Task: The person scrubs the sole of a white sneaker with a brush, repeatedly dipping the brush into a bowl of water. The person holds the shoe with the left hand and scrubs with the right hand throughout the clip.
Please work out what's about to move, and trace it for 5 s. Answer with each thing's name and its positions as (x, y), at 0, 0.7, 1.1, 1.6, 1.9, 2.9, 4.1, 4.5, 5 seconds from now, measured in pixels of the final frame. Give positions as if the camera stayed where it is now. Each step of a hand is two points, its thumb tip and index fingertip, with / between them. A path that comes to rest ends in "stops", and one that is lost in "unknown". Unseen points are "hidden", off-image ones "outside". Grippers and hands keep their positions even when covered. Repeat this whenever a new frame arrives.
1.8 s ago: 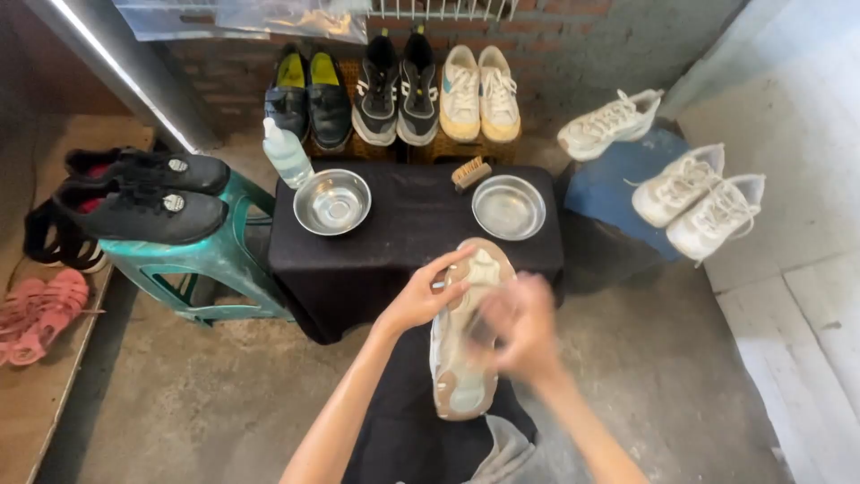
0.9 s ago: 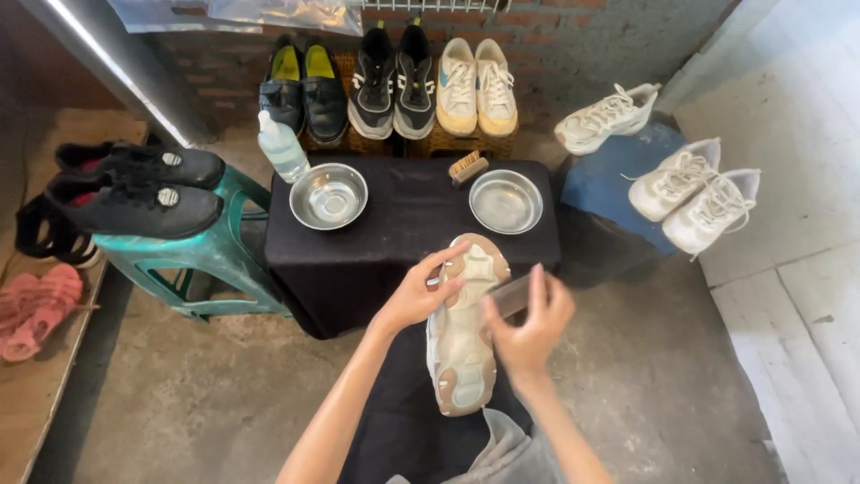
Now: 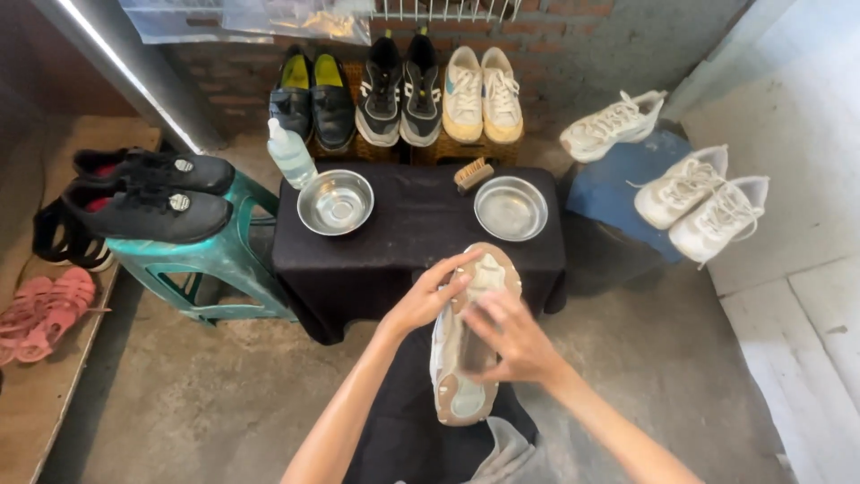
dark brown scrub brush: (477, 342) (494, 281) (480, 319) (501, 267) (489, 278) (479, 333) (483, 327) (488, 309) (480, 323)
left hand: (470, 276)/(478, 251) (470, 274)/(482, 247) (464, 281)/(473, 248) (462, 284)/(470, 251) (468, 288)/(476, 250) (460, 290)/(464, 250) (464, 306)/(469, 261) stops
right hand: (458, 377)/(461, 313) (470, 316)/(489, 243) (450, 361)/(444, 287) (474, 294)/(501, 233) (466, 308)/(484, 250) (456, 364)/(458, 303) (459, 371)/(452, 296) (465, 348)/(464, 283) (466, 366)/(450, 293)

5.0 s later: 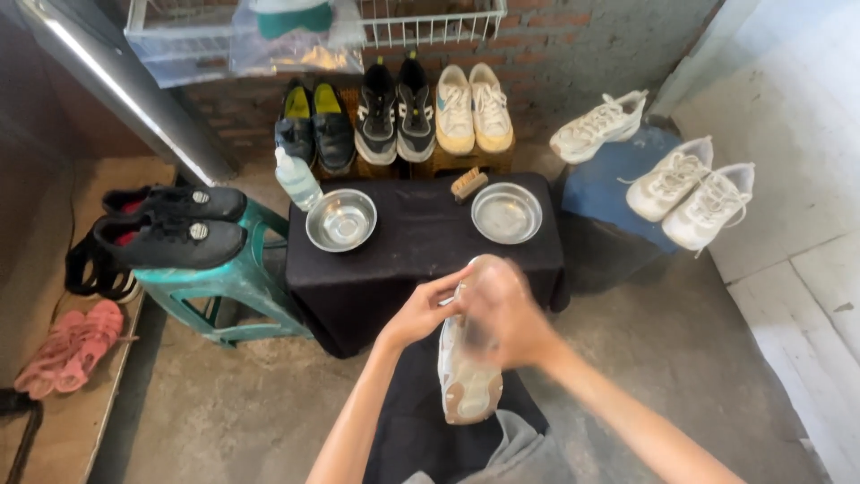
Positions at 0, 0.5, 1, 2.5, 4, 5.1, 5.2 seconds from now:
dark brown scrub brush: (478, 323) (492, 285) (489, 276) (511, 305) (515, 321) (521, 309) (512, 351)
left hand: (467, 307)/(470, 267) (458, 299)/(473, 269) (450, 284)/(468, 268) (463, 305)/(463, 273) stops
right hand: (467, 363)/(448, 297) (464, 311)/(488, 251) (461, 290)/(508, 238) (487, 308)/(525, 274) (502, 354)/(497, 295) (506, 342)/(514, 276) (507, 391)/(486, 337)

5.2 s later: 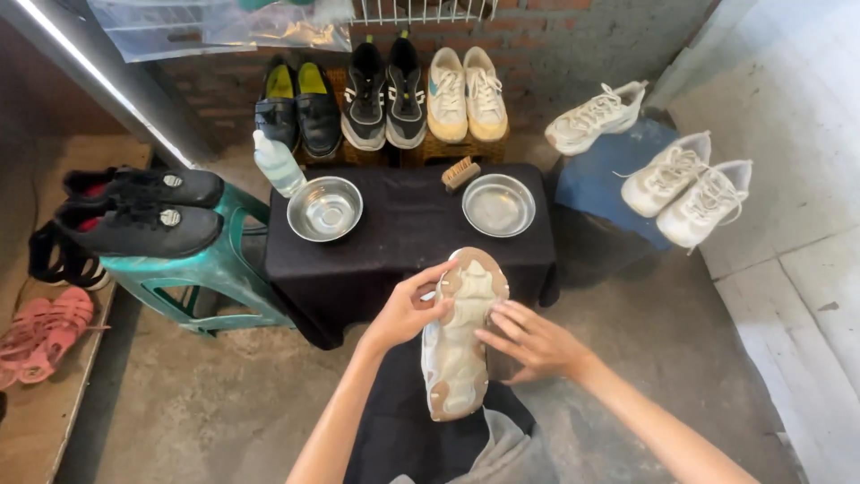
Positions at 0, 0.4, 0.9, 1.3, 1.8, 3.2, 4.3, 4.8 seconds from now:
dark brown scrub brush: (501, 351) (512, 291) (506, 308) (504, 282) (495, 260) (516, 210) (510, 199) (514, 197)
left hand: (456, 306)/(455, 261) (460, 304)/(459, 259) (459, 304)/(456, 258) (459, 307)/(455, 255) (455, 305)/(449, 252) (457, 313)/(450, 259) (453, 330)/(448, 261) (457, 333)/(452, 254)
right hand: (495, 392)/(475, 336) (493, 320)/(507, 252) (484, 340)/(476, 281) (479, 309)/(500, 238) (471, 281)/(493, 223) (494, 216)/(526, 193) (491, 197)/(525, 176) (493, 201)/(527, 178)

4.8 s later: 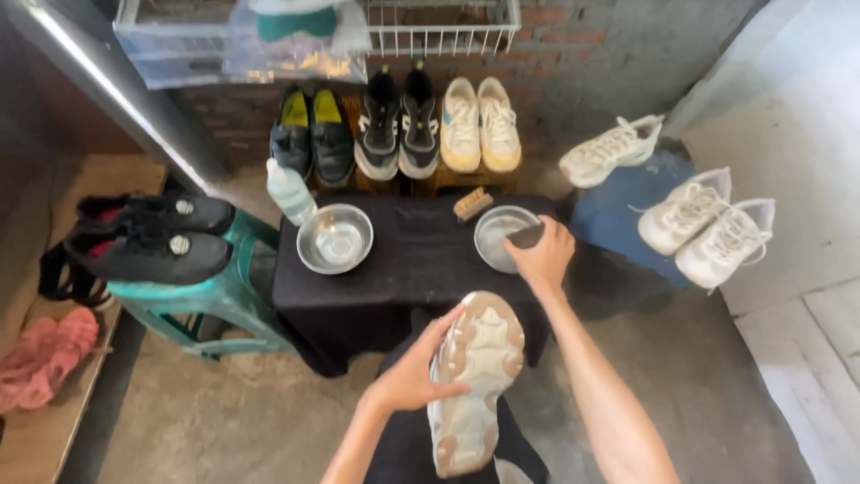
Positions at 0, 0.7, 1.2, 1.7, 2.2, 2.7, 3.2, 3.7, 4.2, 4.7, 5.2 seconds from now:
dark brown scrub brush: (527, 237) (520, 356) (497, 362) (515, 354) (536, 348) (509, 353) (492, 366) (503, 342) (503, 307) (481, 333) (470, 354)
left hand: (470, 388)/(465, 302) (473, 397)/(473, 311) (474, 393)/(475, 311) (477, 399)/(479, 311) (477, 399)/(478, 310) (477, 398)/(477, 311) (477, 401)/(471, 306) (478, 402)/(472, 305) (482, 402)/(472, 301) (478, 398)/(462, 299) (475, 400)/(460, 304)
right hand: (506, 241)/(540, 218) (489, 360)/(541, 329) (466, 375)/(511, 330) (489, 358)/(529, 331) (511, 351)/(549, 336) (480, 365)/(517, 337) (461, 396)/(489, 348) (479, 374)/(492, 314) (483, 340)/(510, 272) (462, 369)/(477, 294) (448, 399)/(455, 315)

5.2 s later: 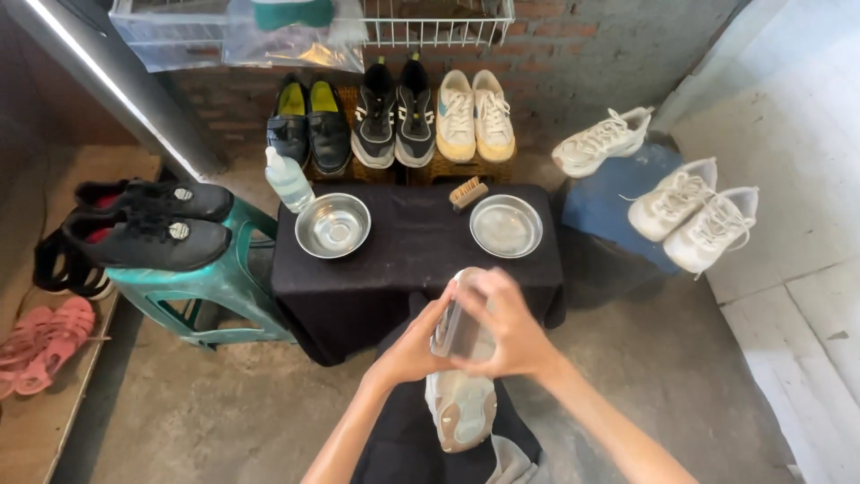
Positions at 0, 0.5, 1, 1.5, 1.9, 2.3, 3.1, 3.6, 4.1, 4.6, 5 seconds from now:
dark brown scrub brush: (465, 327) (491, 262) (494, 255) (475, 259) (481, 255) (491, 253) (514, 280) (504, 295) (518, 297) (508, 288) (494, 310)
right hand: (444, 370)/(450, 289) (472, 279)/(488, 238) (479, 264)/(491, 247) (457, 272)/(457, 249) (470, 262)/(473, 244) (482, 249)/(482, 245) (493, 294)/(506, 259) (481, 296)/(509, 269) (489, 298)/(526, 280) (484, 296)/(508, 267) (475, 343)/(475, 283)

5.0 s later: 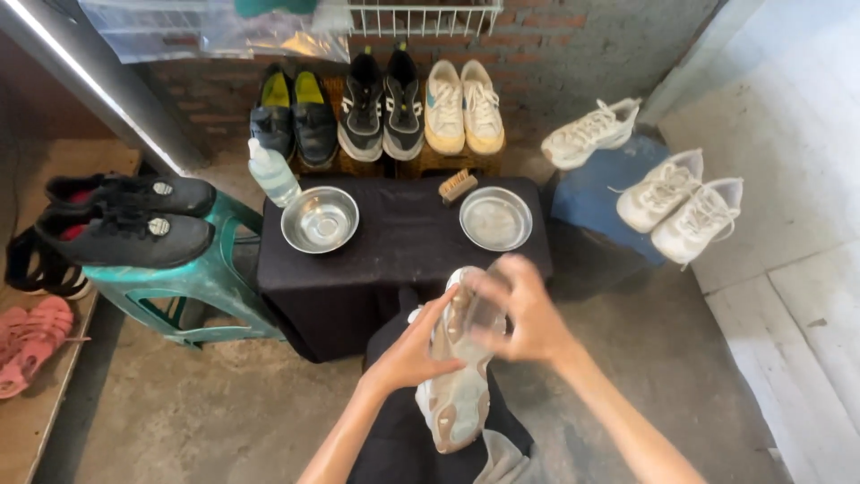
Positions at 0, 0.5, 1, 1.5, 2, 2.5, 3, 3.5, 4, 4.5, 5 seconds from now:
white sneaker with tan-patched sole: (460, 359) (460, 357) (457, 355) (461, 356) (463, 357) (461, 358) (459, 355) (457, 355) (456, 355) (443, 368) (448, 360)
dark brown scrub brush: (486, 304) (486, 291) (502, 286) (516, 311) (494, 316) (488, 319) (510, 322) (498, 320) (514, 312) (473, 349) (481, 328)
left hand: (465, 370)/(457, 284) (465, 367)/(456, 281) (460, 366)/(451, 282) (467, 366)/(459, 280) (467, 366)/(461, 280) (469, 366)/(463, 282) (468, 366)/(463, 282) (459, 364)/(454, 284) (454, 360)/(439, 285) (433, 327)/(435, 287) (451, 315)/(451, 269)
right hand: (467, 337)/(467, 277) (470, 321)/(466, 252) (480, 309)/(506, 254) (488, 312)/(526, 296) (466, 321)/(509, 296) (461, 323)/(499, 296) (481, 322)/(528, 310) (473, 323)/(511, 306) (500, 319)/(518, 298) (448, 384)/(457, 328) (460, 364)/(469, 291)

